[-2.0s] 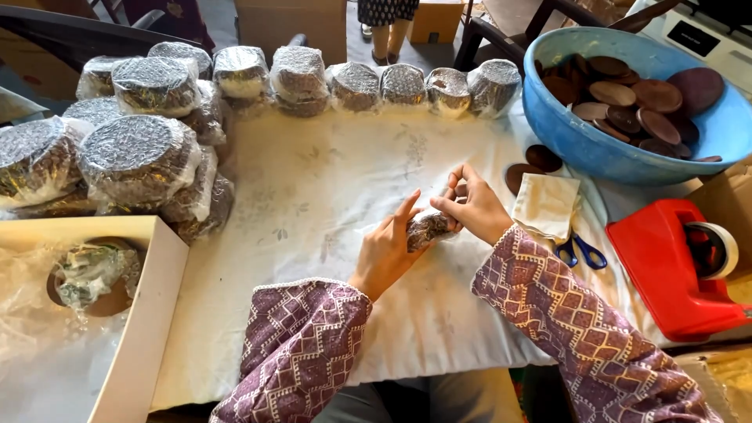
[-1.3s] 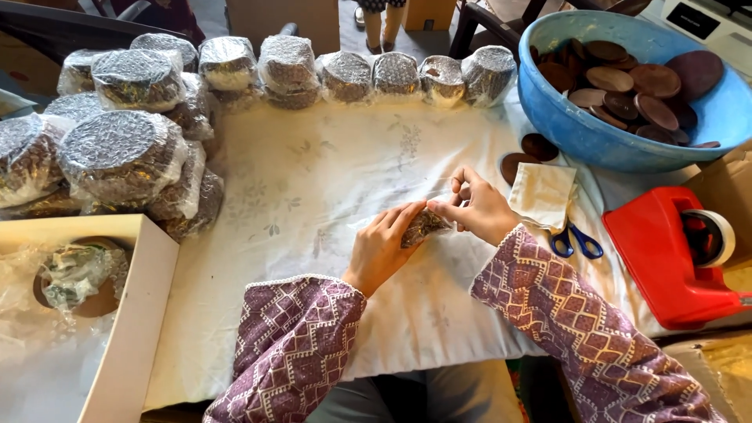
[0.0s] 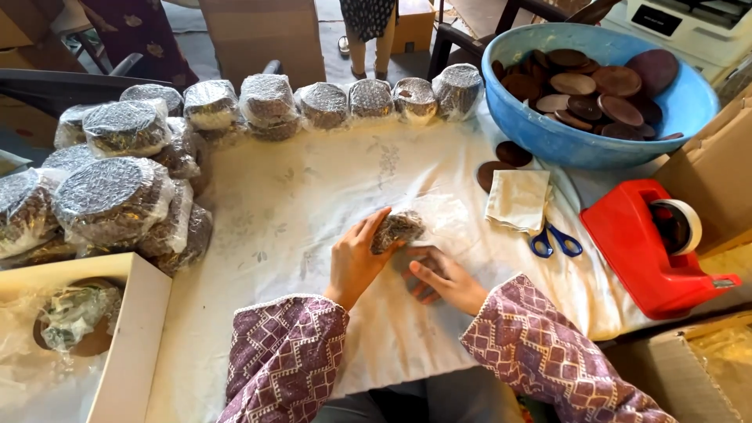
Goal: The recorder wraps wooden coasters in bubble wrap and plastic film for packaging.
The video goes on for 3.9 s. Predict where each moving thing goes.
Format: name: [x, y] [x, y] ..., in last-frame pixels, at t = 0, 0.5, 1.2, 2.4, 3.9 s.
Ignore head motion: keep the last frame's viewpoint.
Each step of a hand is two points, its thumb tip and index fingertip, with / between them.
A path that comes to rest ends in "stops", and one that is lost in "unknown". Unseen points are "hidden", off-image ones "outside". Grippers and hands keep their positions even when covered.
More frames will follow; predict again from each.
bubble-wrapped stack of wooden coasters: [399, 229] [402, 213] [407, 211] stops
left hand: [399, 243]/[387, 207] [418, 239]/[374, 189] [399, 223]/[391, 187] [419, 221]/[416, 189] [420, 221]/[416, 190]
right hand: [415, 263]/[414, 262] [417, 202]/[410, 195] [407, 241]/[414, 196] [617, 223]/[621, 211] outside/[748, 256]

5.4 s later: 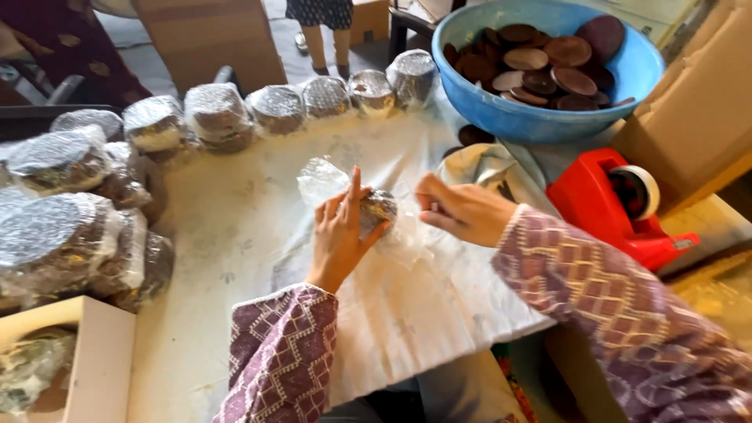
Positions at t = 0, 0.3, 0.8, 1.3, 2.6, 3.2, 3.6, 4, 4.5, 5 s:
bubble-wrapped stack of wooden coasters: [372, 211] [369, 214] [370, 211] [375, 212] [384, 208] [384, 192] [361, 201] [379, 187] [361, 199] [345, 209]
strip of clear tape: [412, 202] [370, 197] [373, 197] hidden hidden hidden hidden hidden hidden hidden
left hand: [388, 227]/[351, 172] [390, 226]/[353, 172] [389, 224]/[358, 171] [390, 224]/[365, 172] [382, 222]/[374, 180] [341, 194]/[301, 192] [352, 200]/[329, 198] [318, 192]/[292, 179] [339, 198]/[338, 188] [329, 207]/[298, 208]
right hand: [425, 220]/[432, 199] [374, 209]/[379, 190] [379, 207]/[382, 182] [383, 207]/[382, 183] [387, 231]/[392, 190] [406, 198]/[404, 187] [394, 209]/[385, 208] [401, 212]/[395, 202] [386, 227]/[381, 195] [380, 215]/[375, 201]

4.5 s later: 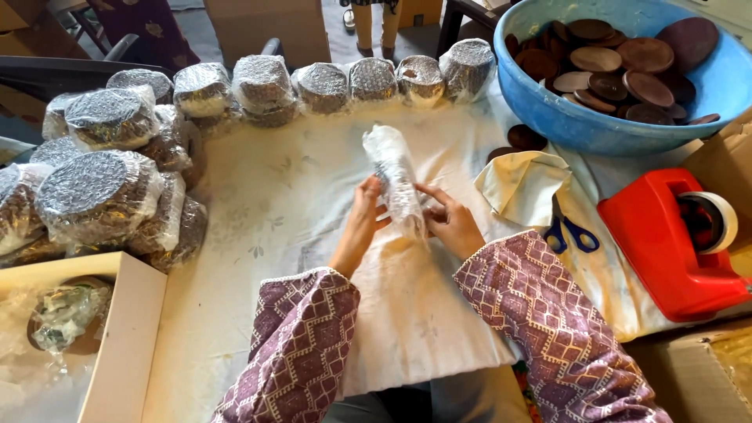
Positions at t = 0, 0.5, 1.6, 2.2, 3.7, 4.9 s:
bubble-wrapped stack of wooden coasters: [397, 188] [379, 196] stops
left hand: [375, 185]/[374, 174] [364, 193]/[332, 190] [391, 207]/[388, 203] [381, 252]/[362, 246] [371, 264]/[354, 256] [413, 267]/[414, 226]
right hand: [420, 220]/[419, 186] [416, 207]/[411, 192] [411, 231]/[419, 218] [401, 255]/[406, 233] [415, 238]/[413, 231] [424, 219]/[425, 212]

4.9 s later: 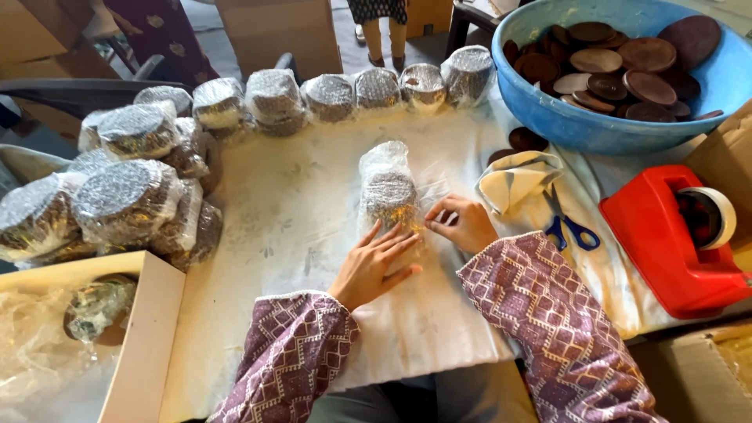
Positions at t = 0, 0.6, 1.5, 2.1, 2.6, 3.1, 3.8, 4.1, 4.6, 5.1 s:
left hand: [417, 269]/[418, 231] [413, 253]/[411, 210] [417, 254]/[411, 210] [417, 254]/[411, 210] [418, 255]/[412, 211] [414, 257]/[411, 210] [414, 254]/[406, 208] [416, 253]/[411, 211] stops
right hand: [428, 223]/[429, 217] [450, 223]/[451, 216] [424, 238]/[425, 233] [423, 226]/[421, 217] [422, 227]/[423, 221] [426, 255]/[424, 252] [436, 299]/[433, 297] [514, 187]/[524, 185] [607, 108]/[624, 121] [460, 208]/[465, 198]

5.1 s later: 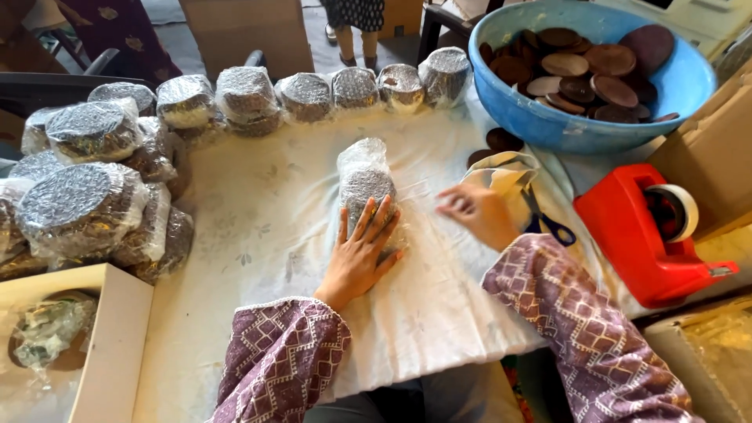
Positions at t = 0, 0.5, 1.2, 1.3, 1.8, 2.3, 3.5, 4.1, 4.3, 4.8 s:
blue-handled scissors: [538, 216] [538, 216] [538, 216] [538, 216] [556, 251] [551, 245] [416, 245] [413, 246] [415, 247] [428, 231]
left hand: [400, 254]/[396, 213] [399, 252]/[392, 210] [403, 257]/[396, 209] [403, 256]/[397, 209] [404, 240]/[407, 224] [410, 229]/[411, 220] [418, 212]/[412, 206] [418, 208]/[413, 203] [417, 201]/[411, 197] [419, 196]/[414, 191]
right hand: [442, 208]/[446, 197] [403, 233]/[408, 227] [428, 229]/[426, 220] [465, 220]/[467, 208] [546, 272]/[577, 248] [558, 274]/[576, 256] [436, 276]/[440, 284] [431, 275]/[438, 281] [432, 275]/[440, 280] [431, 265]/[459, 252]

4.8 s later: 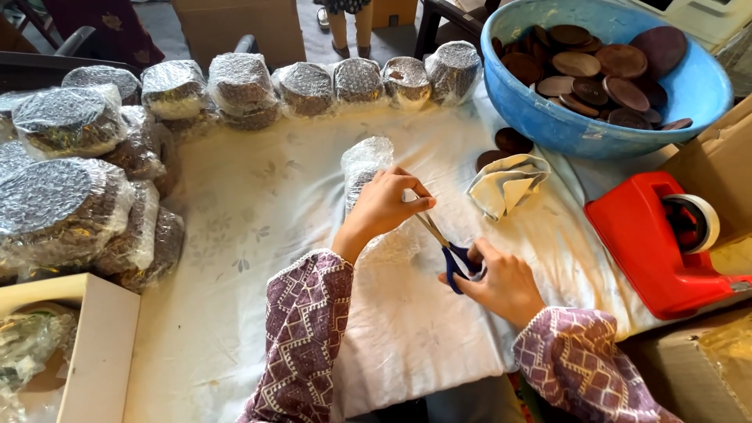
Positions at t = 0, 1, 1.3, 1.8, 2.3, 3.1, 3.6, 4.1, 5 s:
bubble-wrapped stack of wooden coasters: [370, 195] [370, 195] [370, 195] [370, 195] [370, 195] [370, 195] [370, 195] [380, 201] [384, 204]
blue-handled scissors: [448, 247] [489, 257] [489, 266] stops
left hand: [433, 206]/[427, 200] [447, 210]/[453, 177] [464, 233]/[471, 197] [469, 228]/[471, 199] [456, 203]/[457, 184] [451, 192]/[453, 175] [448, 191]/[450, 174] [402, 220]/[403, 209] [389, 261]/[390, 251]
right hand: [443, 279]/[472, 266] [517, 262]/[529, 258] [492, 255]/[498, 236] [570, 174]/[573, 176] [616, 145]/[622, 143] [571, 193]/[564, 187] [576, 208]/[574, 191] [451, 226]/[431, 202] [452, 241]/[455, 233]

